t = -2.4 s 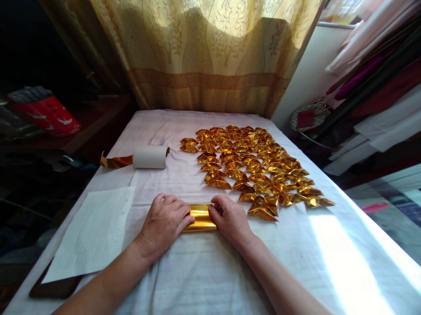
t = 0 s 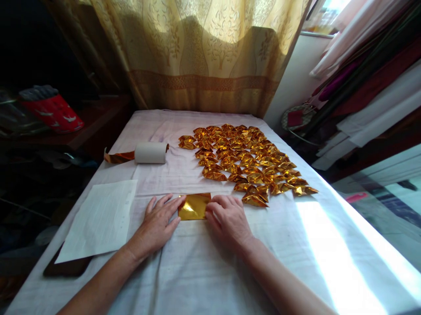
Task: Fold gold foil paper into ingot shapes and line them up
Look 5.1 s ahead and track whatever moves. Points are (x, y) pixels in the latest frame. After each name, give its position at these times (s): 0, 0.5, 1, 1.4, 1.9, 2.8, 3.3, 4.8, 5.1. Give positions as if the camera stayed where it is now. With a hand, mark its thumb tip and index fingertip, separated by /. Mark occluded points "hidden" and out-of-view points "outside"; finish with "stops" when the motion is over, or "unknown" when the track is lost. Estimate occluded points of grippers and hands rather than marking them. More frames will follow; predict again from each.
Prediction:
left hand: (174, 216)/(184, 198) (173, 216)/(182, 195) (174, 217)/(184, 198) (183, 220)/(189, 206) (190, 215)/(191, 214) (184, 209)/(182, 213) (183, 206)/(181, 212) (201, 224)/(205, 207) (196, 222)/(200, 207)
right hand: (207, 212)/(205, 211) (204, 243)/(199, 215) (190, 227)/(188, 203) (206, 219)/(207, 198) (207, 218)/(206, 197) (212, 207)/(212, 208) (210, 202)/(213, 207) stops

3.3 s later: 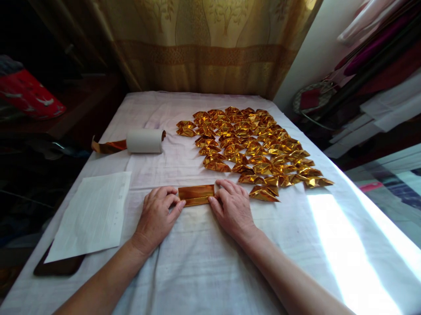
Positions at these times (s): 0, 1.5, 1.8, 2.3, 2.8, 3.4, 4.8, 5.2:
left hand: (181, 200)/(179, 206) (201, 220)/(205, 201) (196, 217)/(200, 201) (185, 217)/(190, 201) (185, 217)/(191, 201) (186, 217)/(191, 201) (183, 221)/(187, 203) (184, 218)/(186, 202)
right hand: (211, 196)/(214, 200) (212, 195)/(213, 197) (213, 195)/(213, 197) (215, 195)/(212, 195) (193, 219)/(193, 198) (207, 222)/(208, 201) (219, 204)/(217, 190) (217, 205)/(213, 195)

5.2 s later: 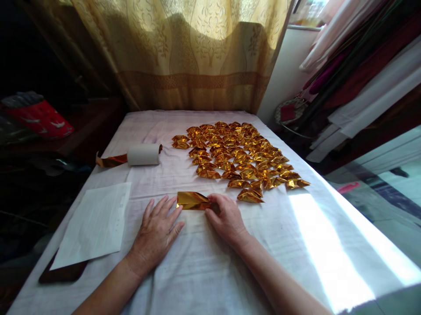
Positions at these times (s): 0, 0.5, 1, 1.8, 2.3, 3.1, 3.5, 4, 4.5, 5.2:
left hand: (180, 222)/(182, 208) (186, 222)/(188, 209) (189, 209)/(191, 216) (175, 219)/(185, 215) (182, 220)/(182, 221) (180, 215)/(175, 217) (179, 213)/(181, 207) (189, 227)/(194, 215) (176, 229)/(183, 219) (175, 229)/(182, 218)
right hand: (210, 209)/(206, 200) (209, 206)/(205, 197) (197, 209)/(189, 205) (199, 213)/(196, 213) (200, 217)/(197, 216) (200, 206)/(206, 209) (202, 205)/(205, 200) (202, 205)/(205, 202) (206, 204)/(204, 200) (208, 227)/(203, 206)

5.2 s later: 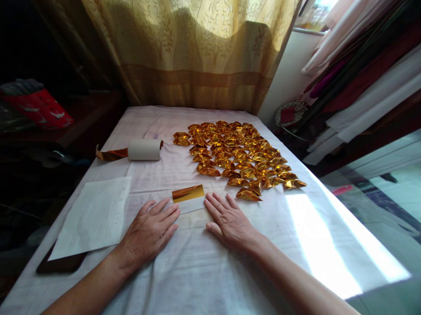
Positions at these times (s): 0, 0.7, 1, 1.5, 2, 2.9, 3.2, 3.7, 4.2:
gold foil sheet with white backing: (189, 199) (190, 198) (192, 199) (192, 210) (192, 205) (189, 201) (189, 200) stops
left hand: (176, 223)/(182, 213) (179, 211)/(180, 210) (179, 209)/(181, 204) (171, 202)/(166, 182) (191, 223)/(193, 206) (179, 207)/(184, 199) (181, 211)/(187, 204) (192, 223)/(196, 207) (192, 223)/(195, 208)
right hand: (207, 223)/(203, 202) (206, 208)/(202, 200) (206, 205)/(202, 200) (206, 201)/(204, 207) (204, 209)/(205, 188) (199, 201)/(198, 205) (198, 197)/(199, 201) stops

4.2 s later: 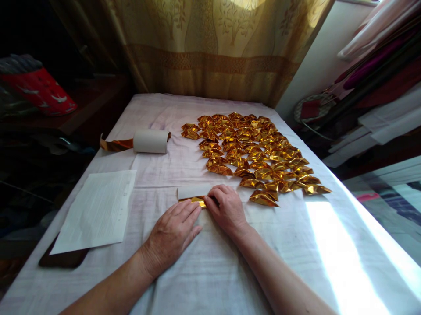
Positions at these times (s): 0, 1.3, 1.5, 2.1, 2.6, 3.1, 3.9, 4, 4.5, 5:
left hand: (199, 226)/(203, 209) (199, 224)/(201, 208) (199, 225)/(202, 209) (199, 225)/(203, 211) (181, 226)/(188, 211) (180, 228)/(184, 214) (180, 229)/(181, 215) (180, 229)/(182, 216) (183, 212)/(188, 212) (186, 213)/(187, 210)
right hand: (206, 196)/(208, 200) (204, 202)/(206, 195) (207, 201)/(209, 196) (213, 202)/(212, 195) (212, 202)/(213, 195) (217, 200)/(212, 194) (212, 228)/(206, 203) (213, 228)/(207, 204) (196, 212)/(190, 210) (197, 211)/(192, 208)

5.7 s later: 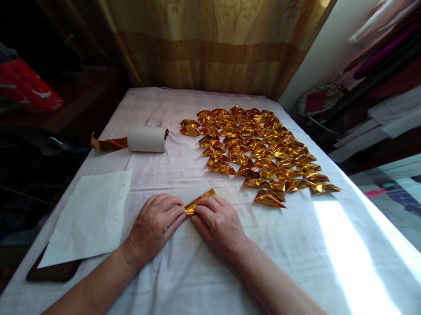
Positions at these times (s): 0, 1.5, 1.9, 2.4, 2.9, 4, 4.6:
left hand: (183, 213)/(185, 214) (185, 207)/(181, 211) (184, 207)/(181, 210) (184, 207)/(181, 209) (181, 207)/(180, 208) (193, 217)/(198, 211) (193, 216)/(195, 210)
right hand: (193, 213)/(192, 214) (195, 206)/(197, 210) (195, 207)/(197, 210) (198, 209)/(198, 209) (201, 210)/(199, 210) (202, 208)/(201, 209) (217, 207)/(202, 202)

